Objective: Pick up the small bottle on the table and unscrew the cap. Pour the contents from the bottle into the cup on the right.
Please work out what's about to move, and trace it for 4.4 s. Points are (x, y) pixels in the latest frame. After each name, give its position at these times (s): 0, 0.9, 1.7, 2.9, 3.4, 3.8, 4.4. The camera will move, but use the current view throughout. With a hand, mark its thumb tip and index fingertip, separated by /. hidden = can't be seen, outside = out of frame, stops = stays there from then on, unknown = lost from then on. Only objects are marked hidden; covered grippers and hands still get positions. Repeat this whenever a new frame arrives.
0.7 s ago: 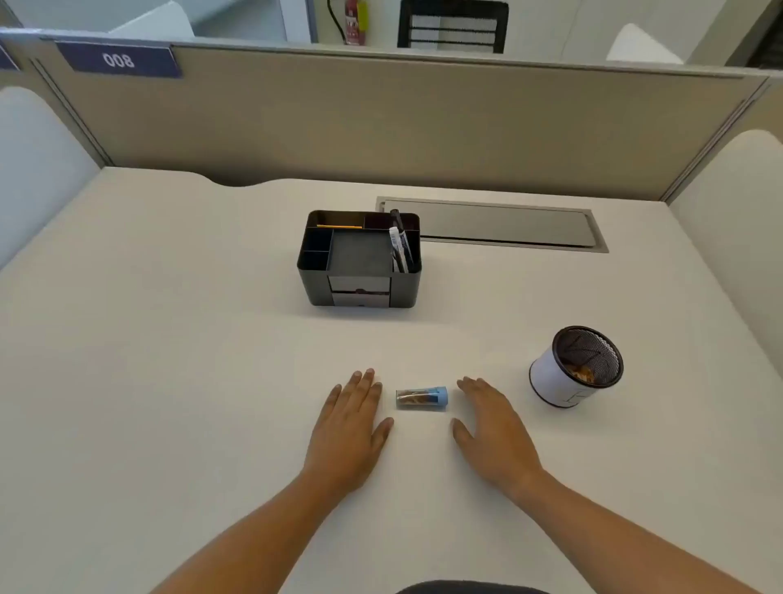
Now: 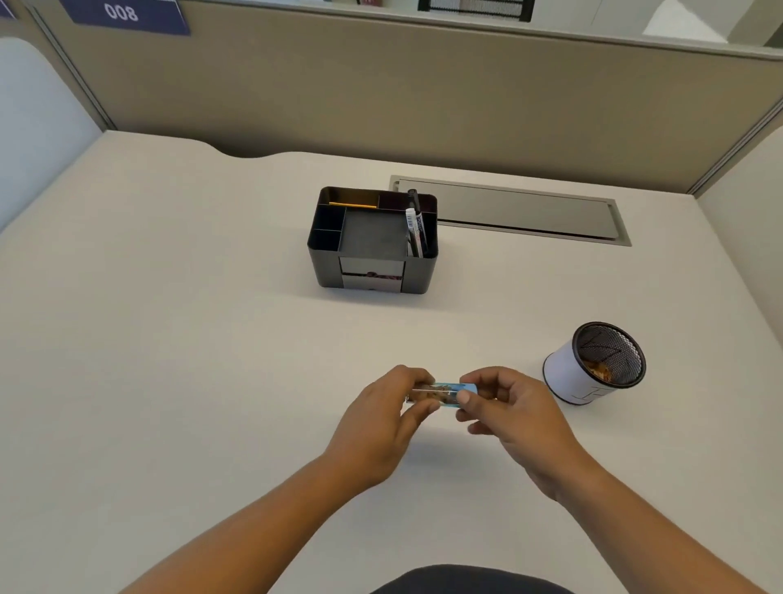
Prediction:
small clear bottle: (438, 393) (483, 468) hidden (538, 358) (587, 332) (602, 330) (584, 329)
light blue bottle cap: (470, 393) (536, 463) (611, 474) (531, 438) (528, 436) (529, 437) (533, 422)
left hand: (433, 398)/(428, 379) (519, 475)/(520, 495) (576, 478)/(579, 527) (551, 373)/(549, 344) (590, 348)/(589, 324) (599, 348)/(610, 324) (590, 342)/(589, 317)
right hand: (459, 393)/(459, 383) (503, 469)/(499, 446) (546, 432)/(613, 460) (518, 448)/(519, 432) (521, 444)/(520, 431) (521, 444)/(519, 429) (525, 426)/(526, 411)

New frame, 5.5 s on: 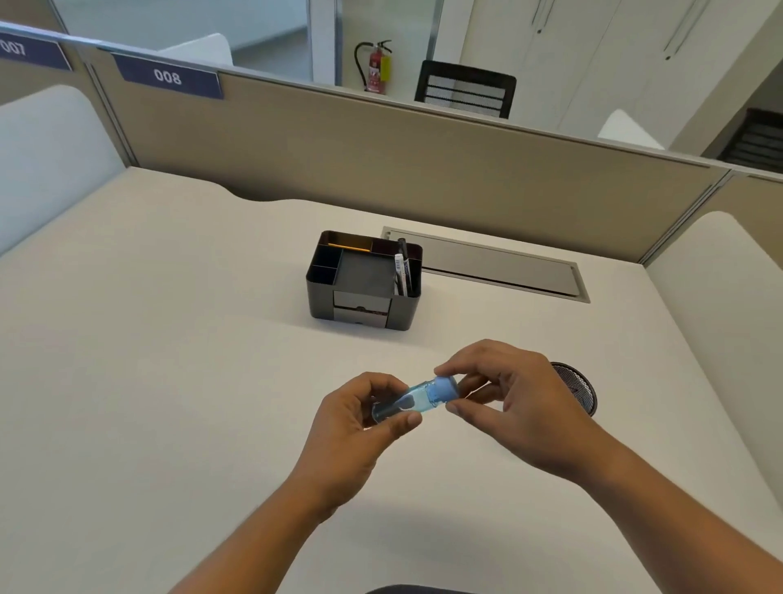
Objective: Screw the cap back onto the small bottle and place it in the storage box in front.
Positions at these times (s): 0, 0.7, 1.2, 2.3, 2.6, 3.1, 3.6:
small clear bottle: (409, 400) (405, 401) (412, 407) (422, 392) (376, 316) (363, 283) (363, 282)
light blue bottle cap: (444, 389) (444, 391) (450, 399) (452, 390) (400, 317) (379, 286) (380, 284)
left hand: (418, 415)/(409, 391) (421, 416)/(414, 388) (421, 419)/(417, 401) (418, 402)/(428, 369) (371, 323)/(379, 298) (357, 285)/(360, 269) (364, 293)/(361, 259)
right hand: (447, 402)/(435, 372) (444, 404)/(435, 378) (446, 410)/(439, 389) (450, 397)/(450, 376) (435, 428)/(439, 398) (435, 455)/(444, 414) (436, 454)/(444, 414)

